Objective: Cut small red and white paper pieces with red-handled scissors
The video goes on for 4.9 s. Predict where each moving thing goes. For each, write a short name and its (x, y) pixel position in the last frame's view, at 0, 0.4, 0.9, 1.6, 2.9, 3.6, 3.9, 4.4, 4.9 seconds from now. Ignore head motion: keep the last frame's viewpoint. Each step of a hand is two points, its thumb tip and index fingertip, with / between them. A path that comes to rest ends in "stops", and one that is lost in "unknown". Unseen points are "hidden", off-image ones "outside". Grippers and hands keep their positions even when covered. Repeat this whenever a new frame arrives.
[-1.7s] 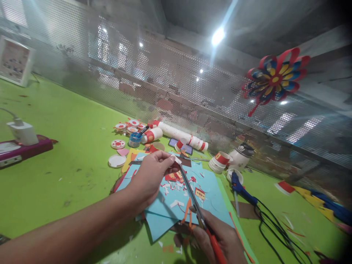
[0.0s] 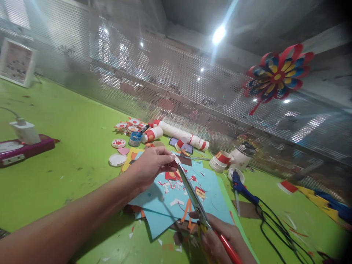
red-handled scissors: (203, 216) (204, 215) (205, 217) (207, 219) (206, 220) (201, 228) (203, 216) stops

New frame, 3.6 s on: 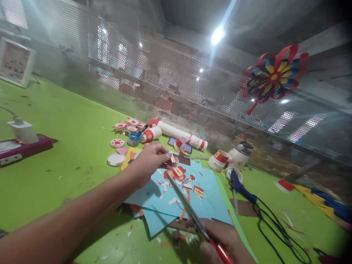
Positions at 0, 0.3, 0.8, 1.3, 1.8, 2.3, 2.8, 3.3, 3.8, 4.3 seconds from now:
red-handled scissors: (199, 226) (201, 214) stops
right hand: (199, 249)/(182, 233) (200, 230)/(187, 219) (200, 227)/(185, 220) (198, 226)/(185, 219) (198, 228)/(185, 218) (198, 227)/(185, 217) (198, 227)/(186, 217) (199, 228)/(186, 216) (197, 227)/(185, 215) (200, 229)/(184, 218)

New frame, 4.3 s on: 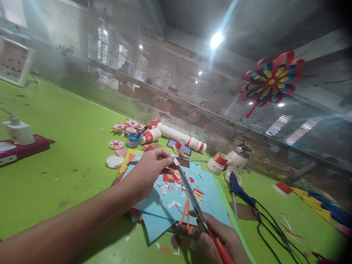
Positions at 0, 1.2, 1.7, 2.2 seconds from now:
right hand: (200, 234)/(184, 222) (203, 238)/(188, 227) (203, 236)/(188, 229) unknown

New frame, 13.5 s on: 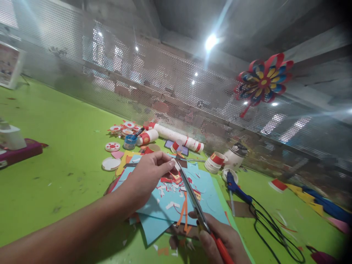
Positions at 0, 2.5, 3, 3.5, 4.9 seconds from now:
red-handled scissors: (201, 218) hidden hidden hidden (209, 206)
small red and white paper piece: (176, 166) (171, 166) (170, 165) (169, 161) (162, 165)
left hand: (179, 161)/(175, 167) (175, 165)/(170, 166) (174, 162)/(169, 165) (172, 157)/(167, 160) (156, 174)/(156, 175)

